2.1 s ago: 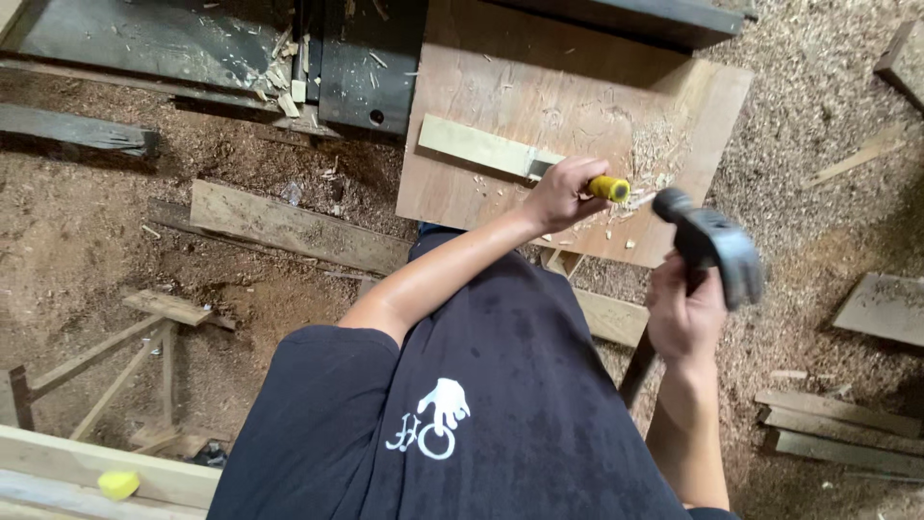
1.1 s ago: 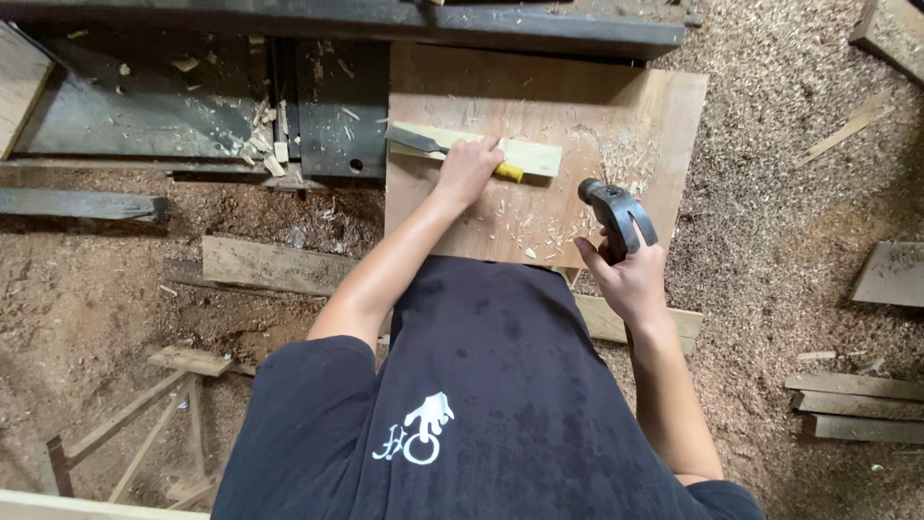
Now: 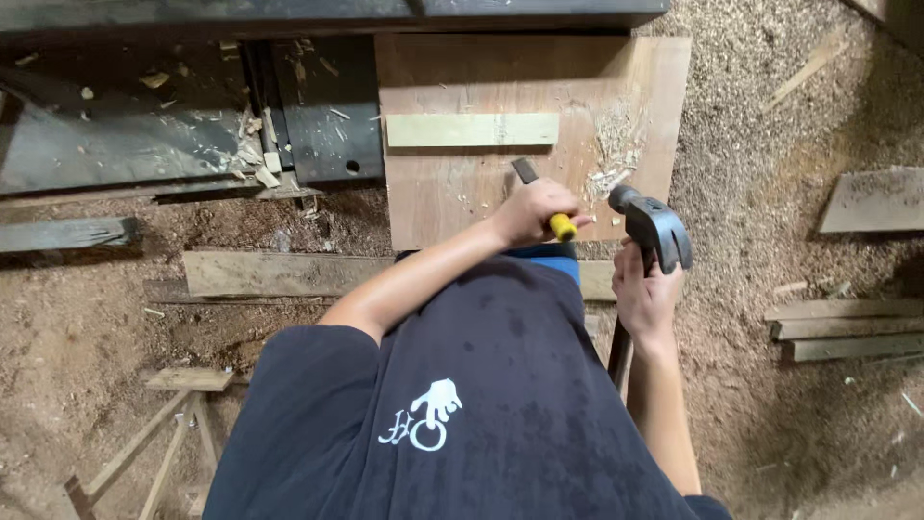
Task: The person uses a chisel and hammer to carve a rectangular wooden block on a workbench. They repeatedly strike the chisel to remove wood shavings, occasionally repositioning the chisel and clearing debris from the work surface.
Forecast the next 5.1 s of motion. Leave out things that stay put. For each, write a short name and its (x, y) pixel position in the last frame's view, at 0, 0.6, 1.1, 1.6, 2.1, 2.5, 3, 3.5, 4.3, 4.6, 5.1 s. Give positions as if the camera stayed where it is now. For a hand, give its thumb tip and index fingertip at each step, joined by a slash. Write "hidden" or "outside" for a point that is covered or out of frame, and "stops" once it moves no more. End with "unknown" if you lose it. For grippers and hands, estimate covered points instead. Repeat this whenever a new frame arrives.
yellow-handled chisel: (544, 199) (509, 178) (509, 171) (514, 172) (513, 168) (513, 164) (513, 160) (510, 164) (521, 159) (519, 168) (531, 168)
claw hammer: (642, 267) (621, 242) (625, 242) (614, 243) (616, 246) (622, 246) (635, 247) (634, 245) (652, 268) (644, 247) (667, 249)
left hand: (585, 228)/(569, 222) (561, 190)/(536, 192) (561, 182)/(541, 176) (561, 193)/(544, 189) (561, 183)/(542, 175) (556, 174)/(542, 162) (554, 166)/(546, 152) (556, 175)/(548, 161) (571, 165)/(556, 158) (566, 174)/(557, 163) (581, 185)/(565, 175)
right hand: (632, 242)/(624, 247) (605, 223)/(597, 225) (607, 226)/(602, 220) (598, 228)/(590, 225) (606, 234)/(591, 226) (609, 234)/(597, 226) (627, 233)/(611, 219) (630, 229)/(607, 214) (646, 263)/(630, 251) (624, 226)/(613, 220) (646, 229)/(644, 229)

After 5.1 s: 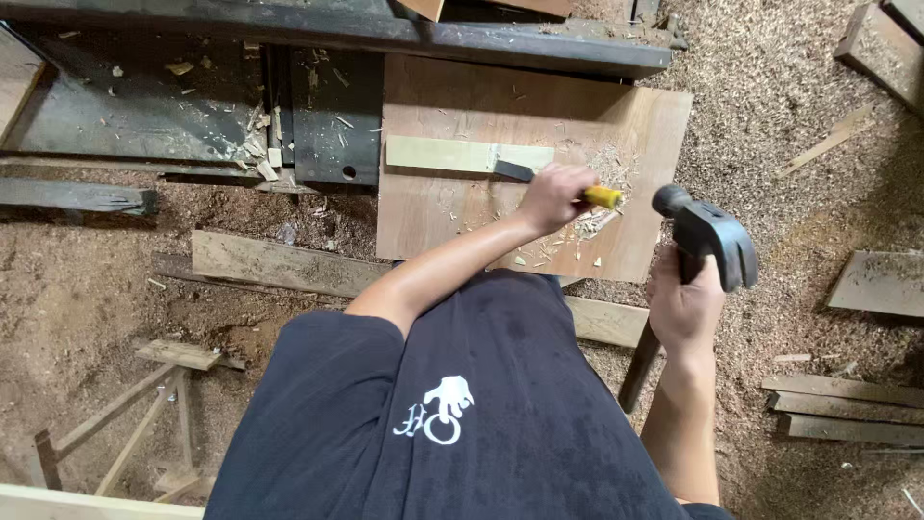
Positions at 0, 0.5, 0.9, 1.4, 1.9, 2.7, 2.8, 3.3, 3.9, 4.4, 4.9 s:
yellow-handled chisel: (557, 183) (542, 183) (541, 181) (549, 184) (546, 178) (543, 177) (540, 175) (538, 179) (539, 176) (541, 206) (559, 212)
claw hammer: (686, 274) (651, 271) (644, 250) (653, 253) (653, 253) (655, 254) (639, 249) (673, 254) (659, 261) (658, 273) (657, 287)
pale rectangular wooden block: (471, 156) (471, 156) (471, 156) (471, 156) (471, 156) (471, 156) (471, 156) (471, 156) (471, 156) (479, 136) (524, 136)
left hand: (604, 206)/(590, 194) (583, 196)/(572, 183) (581, 195)/(570, 182) (590, 202)/(592, 188) (585, 192)/(581, 174) (583, 189)/(574, 175) (583, 191)/(573, 175) (577, 192)/(569, 179) (578, 197)/(568, 184) (574, 244)/(560, 232) (571, 252)/(565, 236)
right hand: (668, 252)/(664, 253) (634, 260)/(629, 262) (628, 235)/(620, 229) (633, 234)/(629, 242) (633, 233)/(630, 239) (635, 236)/(640, 236) (624, 237)/(620, 242) (674, 231)/(656, 251) (666, 243)/(636, 225) (639, 254)/(635, 263) (639, 267)/(636, 272)

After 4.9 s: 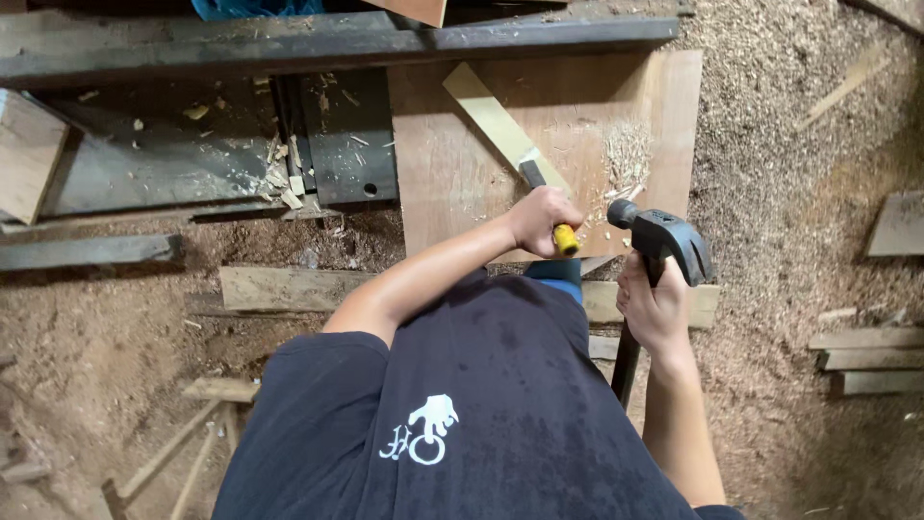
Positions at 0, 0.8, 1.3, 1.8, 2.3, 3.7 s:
yellow-handled chisel: (550, 207) (504, 206) (520, 224) (520, 212) (519, 211) (507, 201)
claw hammer: (653, 274) (655, 275) (633, 287) (622, 301) (600, 335) (573, 310)
left hand: (566, 246)/(558, 230) (525, 245)/(513, 229) (554, 264)/(524, 250) (537, 246)/(523, 234) (536, 248)/(523, 231) (550, 216)/(536, 215)
right hand: (632, 255)/(630, 261) (632, 259)/(630, 265) (602, 271)/(609, 268) (590, 290)/(599, 283) (559, 309)/(562, 295) (553, 307)/(556, 295)

